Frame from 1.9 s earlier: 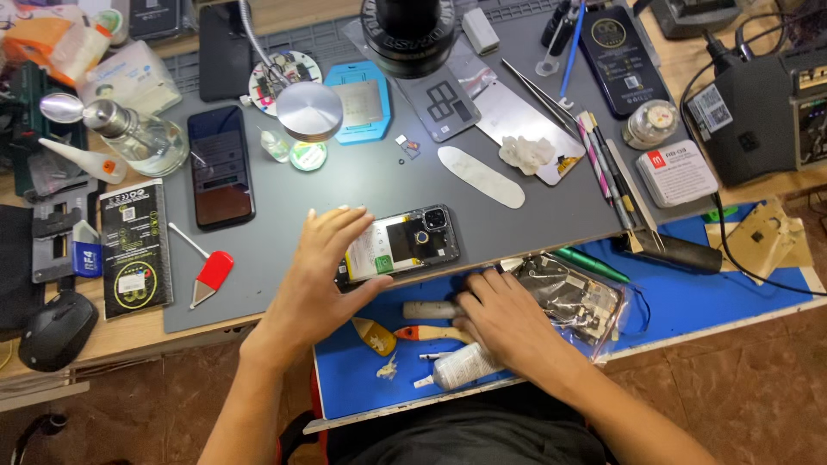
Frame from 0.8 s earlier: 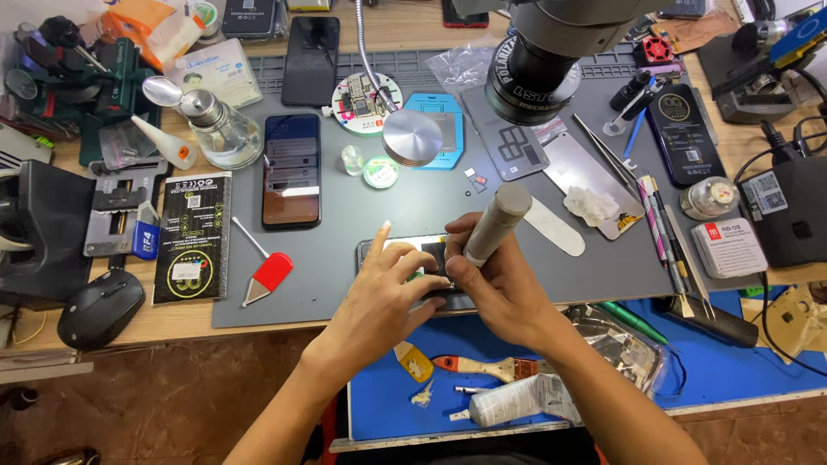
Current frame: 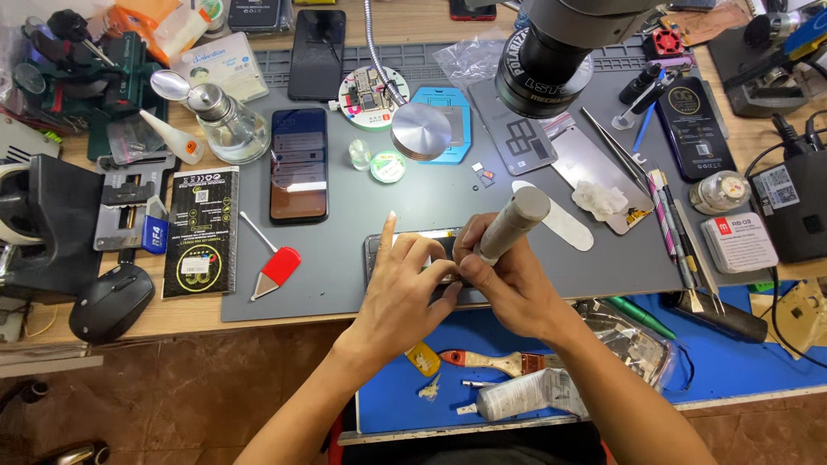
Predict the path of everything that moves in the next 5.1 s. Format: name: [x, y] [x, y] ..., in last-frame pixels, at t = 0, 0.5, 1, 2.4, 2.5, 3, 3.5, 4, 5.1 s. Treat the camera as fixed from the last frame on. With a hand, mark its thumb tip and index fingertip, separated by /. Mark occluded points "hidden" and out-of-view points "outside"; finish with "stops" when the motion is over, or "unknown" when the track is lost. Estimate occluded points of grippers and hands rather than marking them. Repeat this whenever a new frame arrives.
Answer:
grey electric screwdriver: [505, 229] [504, 230] [498, 230] [469, 337] stops
white glue tube: [526, 394] [526, 394] [526, 394] [526, 394] [526, 394] [547, 390] [674, 312] [586, 364] [539, 364]
left hand: [457, 285]/[453, 272] [459, 281]/[454, 278] [457, 280]/[451, 279] [472, 267]/[471, 269] [477, 266]/[477, 266] [500, 258]/[507, 249] [501, 258]/[512, 248] [523, 304]/[541, 301] [508, 354]/[507, 341]
right hand: [464, 254]/[460, 240] [464, 256]/[458, 243] [464, 258]/[459, 243] [574, 329]/[573, 325] [592, 349]/[595, 338] [590, 375]/[588, 379] [748, 341]/[746, 333] [607, 349]/[593, 343] [496, 338]/[451, 326]

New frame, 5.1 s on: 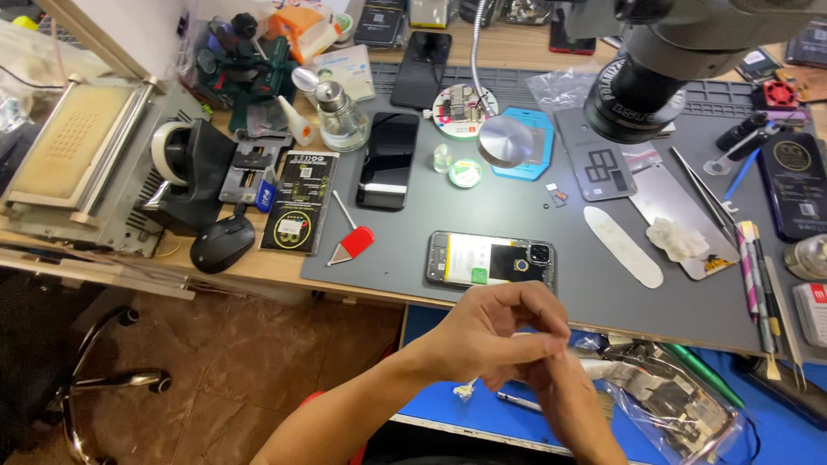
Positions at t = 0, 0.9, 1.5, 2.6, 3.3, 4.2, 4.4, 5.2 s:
white glue tube: [588, 368] [570, 368] [569, 349] [569, 349] [569, 349] [569, 349] [569, 349] [555, 353]
wide blue-lined drawer: [633, 394] [633, 394] [648, 409] [654, 437] [647, 380] [639, 401] stops
left hand: [560, 345]/[560, 334] [512, 207]/[517, 200] [575, 294]/[582, 286] [567, 354]/[576, 342] [537, 285]/[547, 274] [488, 229]/[498, 218] [495, 234]/[510, 223] [507, 243]/[516, 233]
right hand: [547, 340]/[503, 325] [622, 384]/[616, 369] outside outside [623, 449]/[623, 435] [621, 334]/[620, 312] [617, 295]/[608, 292] [564, 367]/[567, 341]

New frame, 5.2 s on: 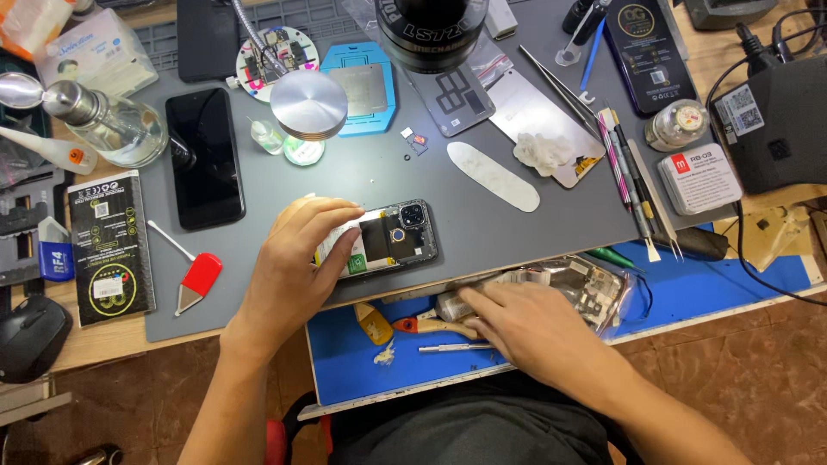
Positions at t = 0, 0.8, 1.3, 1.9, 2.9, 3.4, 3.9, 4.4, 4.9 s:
white glue tube: [465, 302] [514, 319] [471, 325] stops
crumpled black glue tube: hidden hidden hidden hidden [8, 440] [8, 440] outside outside outside
small white drawer: hidden hidden hidden [132, 367] [124, 405] [135, 426] [141, 425] [134, 395] [134, 395]
left hand: [355, 232]/[361, 216] [358, 244]/[366, 225] [275, 247]/[277, 225] [87, 379]/[107, 394] outside/[9, 449] [137, 445]/[152, 424] outside outside outside
right hand: [468, 324]/[466, 296] [437, 338]/[432, 311] [404, 351]/[397, 328] [205, 392]/[209, 334] [205, 442]/[224, 424] outside/[223, 454] outside/[221, 458] outside outside

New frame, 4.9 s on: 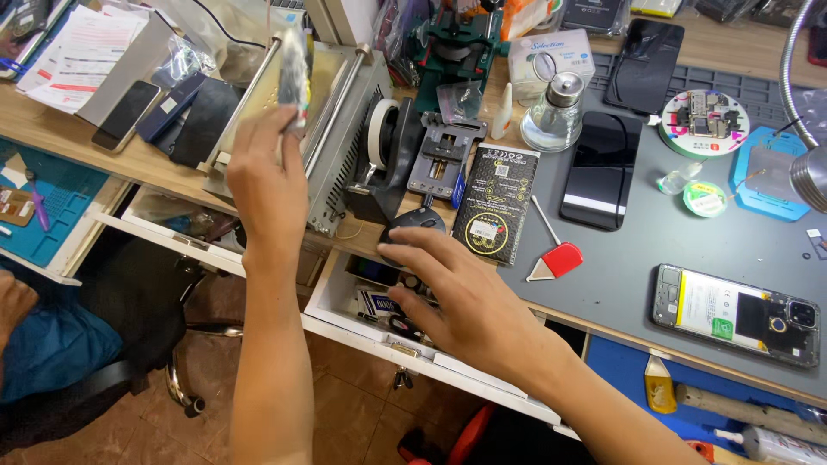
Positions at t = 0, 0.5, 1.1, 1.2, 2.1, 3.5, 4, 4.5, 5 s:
grey electric screwdriver: [747, 413] [747, 413] [747, 413] [747, 413] outside outside outside outside outside
crumpled black glue tube: [295, 78] [370, 93] hidden hidden hidden hidden hidden hidden hidden
left hand: [290, 134]/[292, 108] [448, 191]/[459, 171] [742, 317]/[765, 307] [747, 315]/[775, 306] [824, 317]/outside [799, 336]/[798, 323] [794, 349]/[784, 338] [791, 346]/[778, 339] [798, 345]/[791, 338]
right hand: [394, 293]/[382, 249] [628, 319]/[614, 289] [814, 461]/[799, 433] [811, 445]/[801, 421] outside outside outside outside outside

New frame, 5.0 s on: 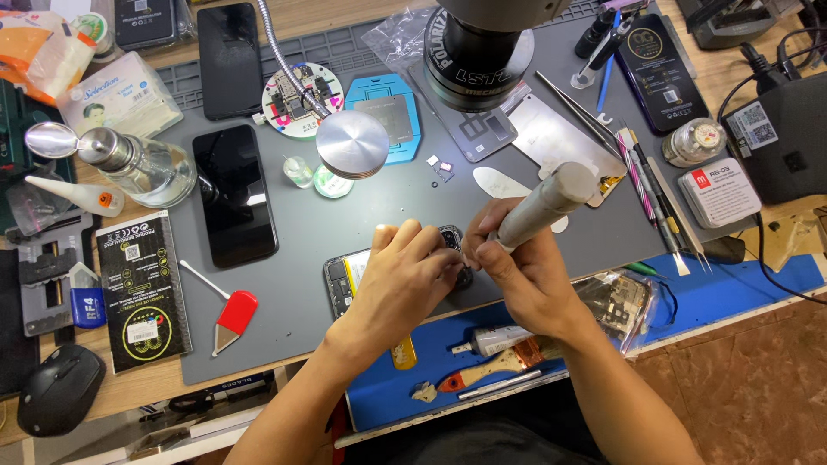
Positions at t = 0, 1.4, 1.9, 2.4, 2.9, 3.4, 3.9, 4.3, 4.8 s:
grey electric screwdriver: [536, 213] [524, 226] [589, 211] [649, 200] [694, 208] [624, 216] [692, 235] [688, 233] [674, 234]
left hand: [458, 267]/[451, 263] [449, 277]/[455, 265] [464, 272]/[469, 264] [474, 253]/[473, 252] [471, 247]/[473, 244] [467, 245]/[458, 234] [466, 249]/[466, 251] [463, 261]/[485, 255] [425, 184]/[436, 178]
right hand: [481, 243]/[478, 226] [472, 252]/[472, 238] [527, 237]/[521, 221] [592, 219]/[581, 201] [631, 224]/[621, 207] [554, 228]/[566, 209] [613, 232]/[625, 220] [611, 231]/[620, 224] [600, 232]/[610, 224]

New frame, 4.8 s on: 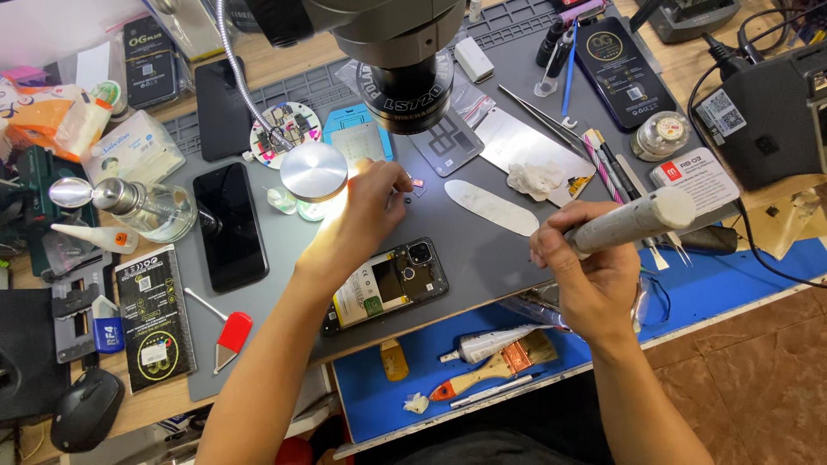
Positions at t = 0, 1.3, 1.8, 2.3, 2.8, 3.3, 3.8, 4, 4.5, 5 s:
grey electric screwdriver: [618, 226] [476, 226] [470, 242] [465, 244] [463, 241] [491, 232] [490, 223] [446, 240] [430, 231] [411, 239]
left hand: [400, 199]/[408, 192] [406, 291]/[416, 284] [425, 303]/[423, 293] [437, 297]/[429, 290] [428, 299]/[426, 289] [442, 287]/[431, 293] [386, 274]/[380, 276] [383, 299]/[380, 293] [379, 285]/[384, 277] [385, 290]/[390, 279]
right hand: [549, 230]/[559, 222] [429, 259]/[427, 225] [430, 268]/[427, 246] [426, 276]/[426, 257] [426, 272]/[424, 258] [441, 266]/[440, 244] [436, 262]/[436, 241] [403, 278]/[400, 257] [388, 260]/[387, 241] [374, 272]/[376, 253]

